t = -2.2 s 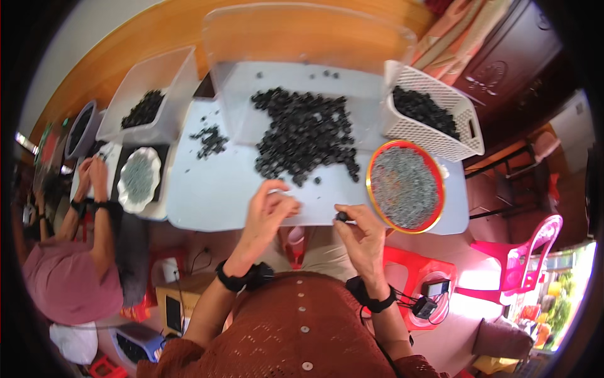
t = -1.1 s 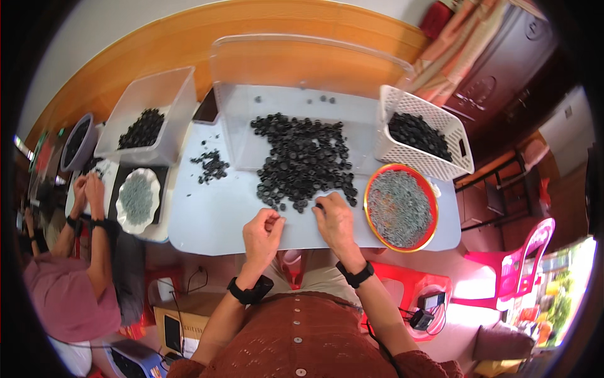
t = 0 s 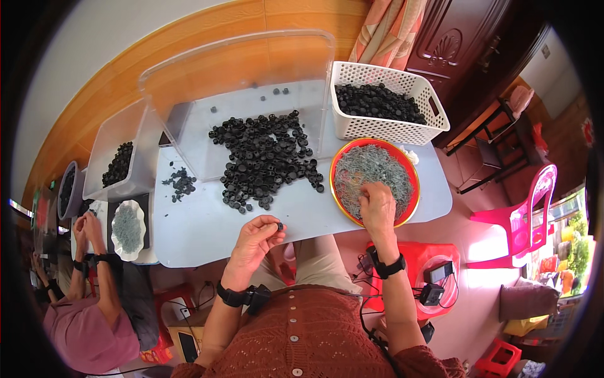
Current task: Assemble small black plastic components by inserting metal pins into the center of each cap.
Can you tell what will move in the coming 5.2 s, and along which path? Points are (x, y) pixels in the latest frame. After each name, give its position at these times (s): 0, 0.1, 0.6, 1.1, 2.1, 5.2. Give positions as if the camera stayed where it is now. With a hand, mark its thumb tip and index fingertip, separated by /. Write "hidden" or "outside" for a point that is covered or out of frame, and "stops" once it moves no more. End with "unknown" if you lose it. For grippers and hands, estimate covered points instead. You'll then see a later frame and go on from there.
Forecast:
small black plastic cap: (279, 227) (278, 226) (280, 227) (281, 228) (299, 233) hidden
thin metal pin: hidden hidden (359, 191) (368, 186) (304, 232) (310, 226)
right hand: (363, 198)/(364, 190) (364, 199)/(364, 190) (363, 195)/(366, 192) (370, 188)/(373, 186) (308, 230)/(310, 226) (305, 229)/(311, 223)

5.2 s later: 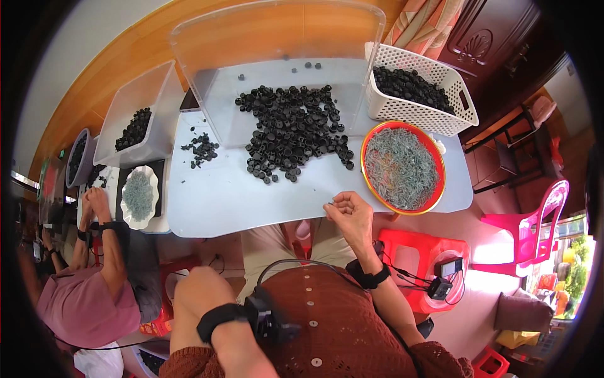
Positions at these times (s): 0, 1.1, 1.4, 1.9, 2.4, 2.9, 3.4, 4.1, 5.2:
thin metal pin: (329, 203) (331, 220) (334, 218) (339, 213) (314, 213) (316, 215) hidden hidden hidden
small black plastic cap: hidden hidden (320, 177) (318, 187) (309, 210) (311, 215) (316, 215) (318, 216) (319, 223)
right hand: (324, 206)/(331, 201) (328, 224)/(334, 216) (335, 221)/(338, 210) (342, 215)/(341, 204) (319, 223)/(321, 210) (318, 223)/(320, 213) (322, 222)/(327, 213) (322, 223)/(327, 215) (322, 230)/(329, 221)

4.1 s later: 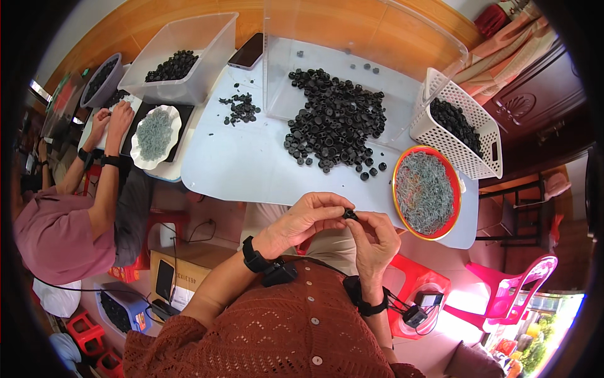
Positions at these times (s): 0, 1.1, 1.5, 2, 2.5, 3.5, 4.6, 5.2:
left hand: (339, 209)/(349, 205) (342, 216)/(350, 210) (339, 217)/(349, 210) (341, 221)/(350, 213) stops
right hand: (350, 221)/(358, 215) (349, 228)/(361, 222) (349, 229)/(358, 222) (348, 231)/(357, 226) (351, 231)/(357, 229) (351, 232)/(357, 228) (350, 233)/(353, 231) (349, 233)/(351, 227)

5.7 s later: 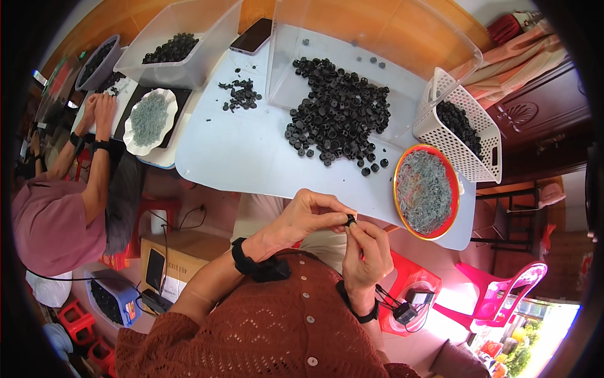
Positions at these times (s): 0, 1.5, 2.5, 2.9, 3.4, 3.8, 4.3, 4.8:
small black plastic cap: (351, 222) (354, 214) (336, 215) (336, 215) (332, 219) (336, 223) (340, 239) (336, 261)
small black plastic cap: (349, 218) (353, 211) (334, 212) (334, 212) (330, 214) (334, 221) (338, 237) (334, 259)
left hand: (346, 218)/(356, 212) (350, 214)/(353, 212) (333, 217)/(330, 205) (331, 214)/(329, 202) (329, 220)/(331, 208) (333, 222)/(333, 212) (337, 236)/(339, 228) (329, 255)/(336, 243)
right hand: (351, 228)/(355, 225) (347, 221)/(354, 220) (338, 221)/(333, 207) (336, 222)/(333, 209) (329, 228)/(328, 215) (331, 229)/(330, 219) (337, 245)/(338, 237) (333, 268)/(337, 253)

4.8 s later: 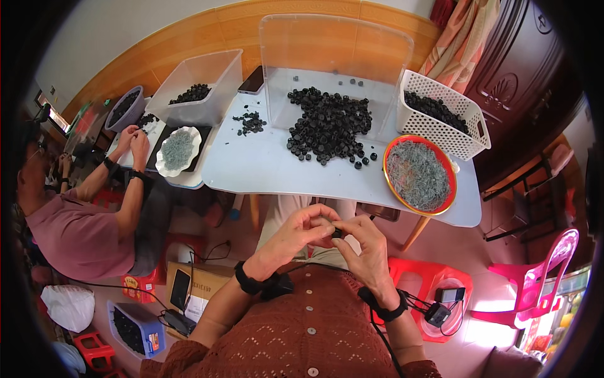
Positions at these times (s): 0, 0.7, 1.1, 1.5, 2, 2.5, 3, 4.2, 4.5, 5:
small black plastic cap: (338, 234) (343, 248) (359, 236) (361, 211) hidden hidden hidden hidden hidden hidden
small black plastic cap: (336, 232) (340, 245) (356, 232) (359, 207) hidden hidden hidden hidden hidden hidden
small black plastic cap: hidden hidden hidden hidden hidden (354, 164) (333, 177) (340, 182) (338, 184) (341, 194)
thin metal pin: hidden hidden hidden hidden hidden hidden hidden (381, 178) (340, 185) (341, 194)
left hand: (331, 229)/(336, 220) (336, 249)/(343, 239) (352, 232)/(357, 228) (355, 206)/(361, 206) (308, 177)/(308, 171) (308, 176)/(308, 173) (325, 173)/(333, 172) (328, 179)/(334, 178) (332, 184)/(338, 179) (336, 195)/(339, 192)
right hand: (337, 242)/(337, 224) (341, 253)/(350, 244) (357, 241)/(365, 234) (361, 215)/(368, 207) (440, 108)/(446, 98) (354, 167)/(357, 163) (336, 180)/(340, 174) (388, 181)/(389, 176) (344, 188)/(346, 182) (344, 197)/(345, 193)

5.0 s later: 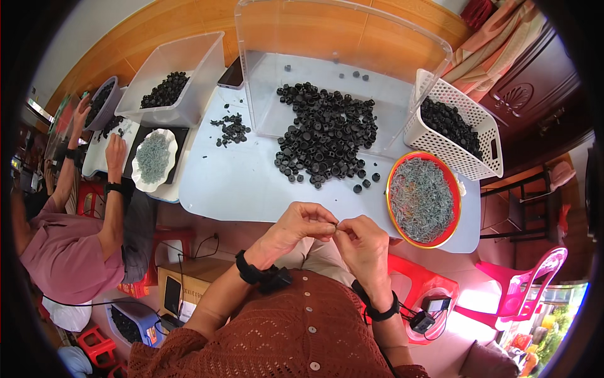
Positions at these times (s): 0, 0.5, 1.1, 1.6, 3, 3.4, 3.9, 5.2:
small black plastic cap: (337, 227) (347, 229) (381, 222) (377, 228) (353, 229) (355, 232) (357, 239) (360, 241)
thin metal pin: (337, 227) (355, 225) (376, 223) (372, 229) hidden hidden hidden hidden
small black plastic cap: (358, 188) (358, 188) (358, 188) (358, 189) (351, 226) (353, 229) (353, 236) (355, 239)
left hand: (332, 227)/(335, 222) (339, 224)/(343, 223) (358, 198)/(355, 185) (355, 192)/(355, 186) (345, 223)/(353, 219) (346, 228)/(354, 222) (344, 231)/(354, 226) (347, 237)/(355, 229)
right hand: (340, 232)/(342, 228) (341, 231)/(347, 223) (378, 225)/(385, 212) (375, 232)/(381, 227) (354, 234)/(360, 228) (354, 236)/(361, 232) (354, 244)/(364, 239) (357, 247)/(366, 243)

